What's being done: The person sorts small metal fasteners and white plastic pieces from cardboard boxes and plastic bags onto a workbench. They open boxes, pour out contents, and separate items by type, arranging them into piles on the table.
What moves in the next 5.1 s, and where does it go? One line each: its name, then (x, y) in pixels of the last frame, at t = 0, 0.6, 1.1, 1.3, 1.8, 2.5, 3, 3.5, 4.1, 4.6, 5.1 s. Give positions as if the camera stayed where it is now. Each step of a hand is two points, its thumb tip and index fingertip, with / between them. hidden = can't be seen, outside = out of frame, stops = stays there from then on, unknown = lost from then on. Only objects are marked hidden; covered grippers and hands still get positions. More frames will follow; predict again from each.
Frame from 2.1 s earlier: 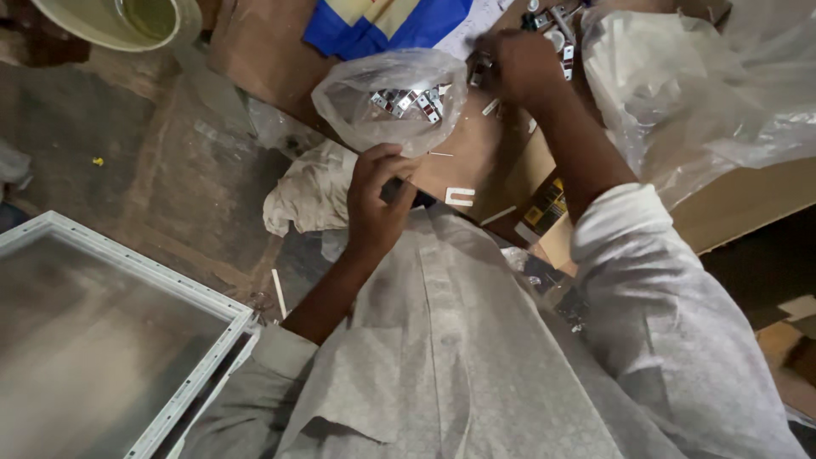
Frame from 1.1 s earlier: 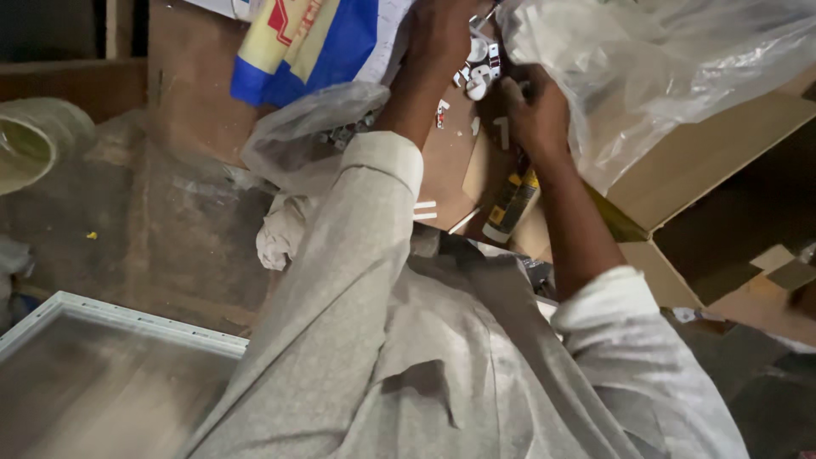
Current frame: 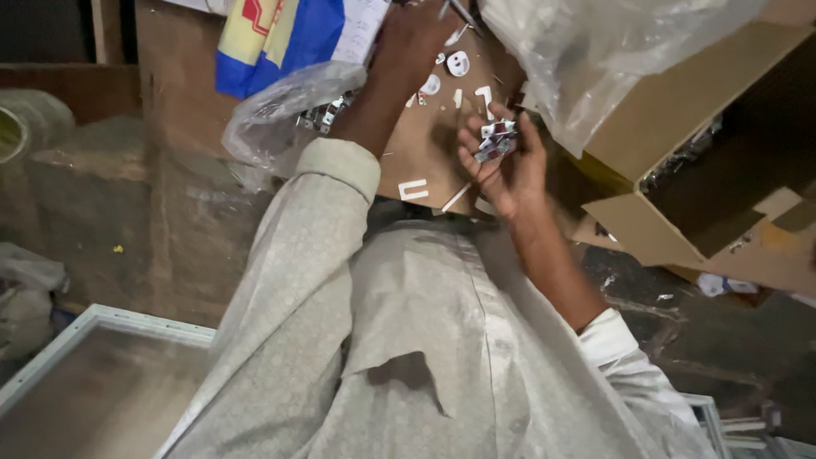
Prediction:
small clear plastic bag of metal fittings: (291, 119) (291, 119) (291, 119) (291, 119) (291, 119) (291, 119) (304, 113) (295, 129) (309, 129) (295, 110) (275, 123)
handful of small metal fittings: (496, 138) (492, 207) (506, 196) (506, 192) (480, 160) (480, 204) (401, 146) (317, 102) hidden hidden hidden
left hand: (448, 31)/(450, 20) (411, 26)/outside (408, 43)/(408, 39) (411, 40)/(409, 31) (418, 114)/(427, 110) (476, 230)/(467, 193) (316, 135)/(297, 114) (345, 174)/(321, 148) (280, 141)/(278, 130) (188, 106)/(182, 97) (164, 136)/(151, 129)
right hand: (526, 116)/(492, 110) (512, 180)/(486, 184) (526, 168)/(499, 173) (526, 166)/(496, 168) (513, 120)/(480, 132) (481, 148)/(464, 155) (402, 110)/(381, 118) (313, 87)/(303, 74) (327, 85)/(332, 74) outside (379, 30)/(385, 27)

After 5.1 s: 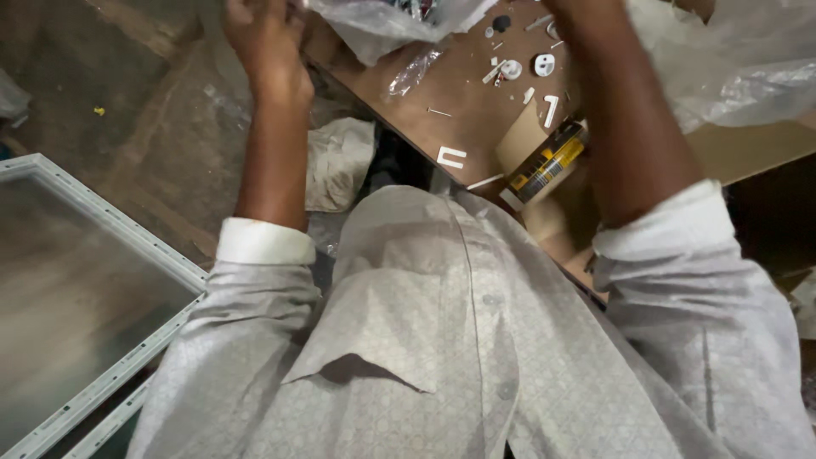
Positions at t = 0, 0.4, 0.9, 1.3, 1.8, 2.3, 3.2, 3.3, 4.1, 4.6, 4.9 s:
small clear plastic bag of metal fittings: (395, 19) (424, 59) (432, 62) stops
left hand: outside (318, 68)/(300, 54) (401, 154)/(401, 146) (461, 203)/(472, 191) (513, 232)/(517, 231) (568, 299)/(568, 287) (620, 331)/(622, 321) (624, 339)/(629, 330) (724, 377)/(731, 363) (768, 348)/(771, 340) (731, 313)/(737, 311)
right hand: (506, 0)/(512, 1) (521, 51)/(525, 52) (495, 97)/(510, 84) (479, 205)/(481, 202) (529, 271)/(532, 268) outside (755, 363)/(757, 363) (782, 362)/(798, 362) (768, 344)/(789, 337) (771, 350)/(801, 349) outside

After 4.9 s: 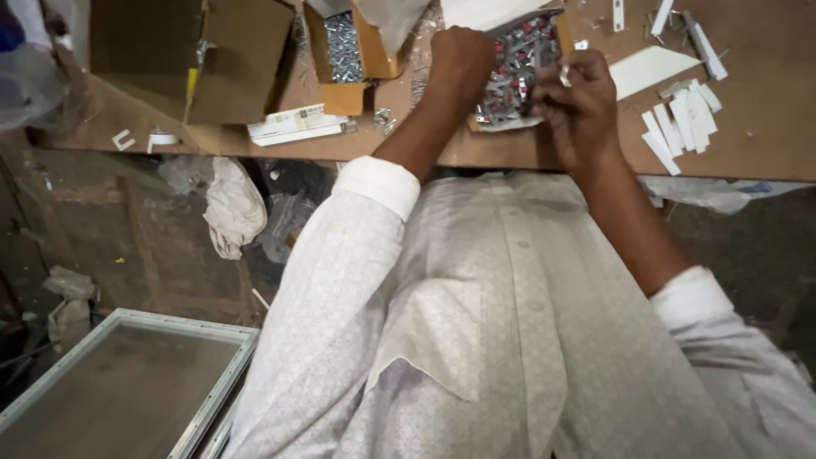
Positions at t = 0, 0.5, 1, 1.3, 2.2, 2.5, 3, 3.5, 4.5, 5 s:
bunch of grey metal strips: (562, 77) (565, 93) (573, 78) (577, 69) (612, 97) (576, 88) (627, 91) (611, 84) hidden hidden
left hand: (470, 72)/(477, 65) (451, 49)/(450, 41) (417, 44)/(421, 27) (522, 55)/(522, 38) outside/(452, 12) (565, 76)/(568, 66) (538, 75)/(564, 52) (550, 77)/(573, 52) (543, 71)/(556, 49) (517, 60)/(532, 42)
right hand: (554, 88)/(567, 65) (557, 95)/(562, 93) (536, 78)/(548, 76) (586, 62)/(587, 76) (603, 75)/(583, 84) (611, 53)/(565, 62) (587, 96)/(605, 97) (578, 93)/(590, 90) (581, 100)/(588, 91) (572, 81)/(577, 74)

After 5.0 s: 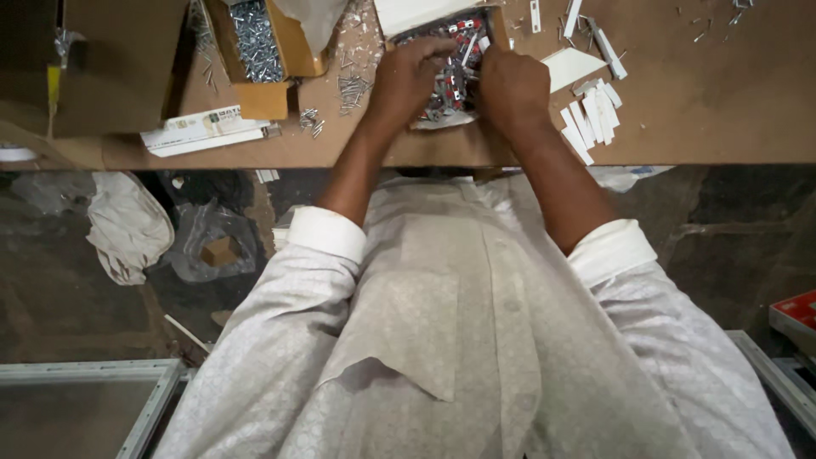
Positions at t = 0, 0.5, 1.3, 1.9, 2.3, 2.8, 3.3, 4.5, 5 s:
bunch of grey metal strips: hidden hidden (576, 125) (561, 110) (501, 116) (312, 102) (142, 96) hidden hidden
white plastic strip: (486, 45) (521, 68) (571, 101) (531, 110) (446, 115) (302, 130) (156, 105) outside hidden
right hand: (491, 77)/(496, 71) (477, 72)/(492, 63) (590, 92)/(584, 97) (553, 84)/(554, 80) (464, 117)/(473, 118) (287, 120)/(294, 117) (123, 106)/(132, 95) outside outside

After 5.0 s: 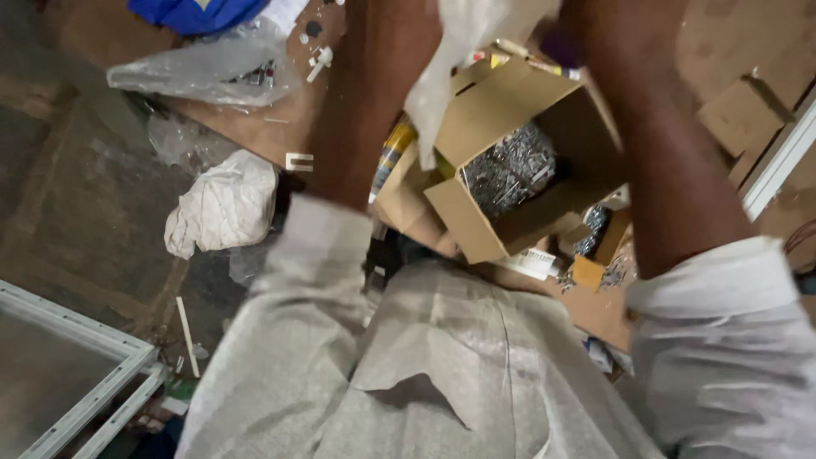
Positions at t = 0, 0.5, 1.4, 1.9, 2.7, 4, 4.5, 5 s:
bunch of grey metal strips: hidden (594, 138) (551, 204) (559, 190) (532, 192) (530, 188) (519, 214) (525, 202)
large translucent bag of white plastic pieces: (465, 38) (470, 41) (487, 52) stops
right hand: (570, 9)/(587, 7) (681, 108)/(602, 93) (599, 203)/(539, 177) (577, 194)/(541, 181) (572, 197)/(545, 198) (566, 208)/(550, 196) (571, 223)/(568, 209) (523, 235)/(527, 228)

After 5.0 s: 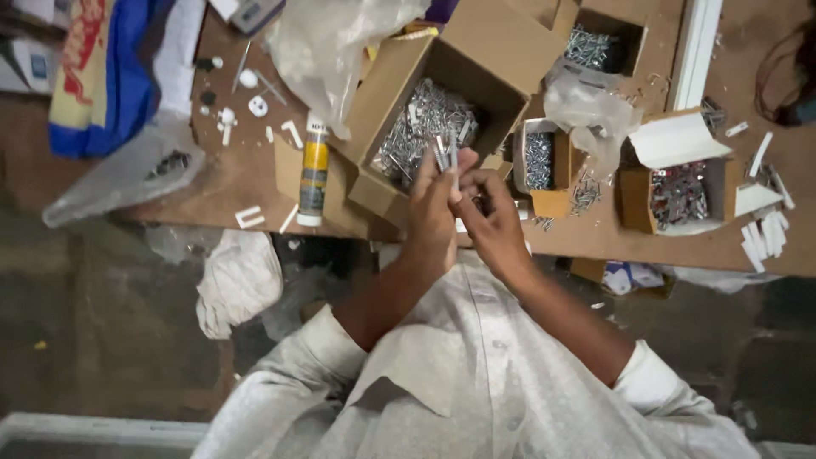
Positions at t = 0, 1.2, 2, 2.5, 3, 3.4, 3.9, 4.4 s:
bunch of grey metal strips: (447, 163) (511, 211) hidden hidden hidden (612, 276) (782, 328) (797, 407)
orange and grey plastic packet: hidden hidden hidden hidden outside (469, 7) (775, 211) outside
left hand: (451, 174)/(455, 150) (525, 250)/(491, 197) outside outside outside (423, 60)/(437, 28) (738, 238)/(719, 223) outside/(811, 238)
right hand: (456, 195)/(460, 187) (522, 206)/(503, 205) (502, 167)/(501, 180) unknown

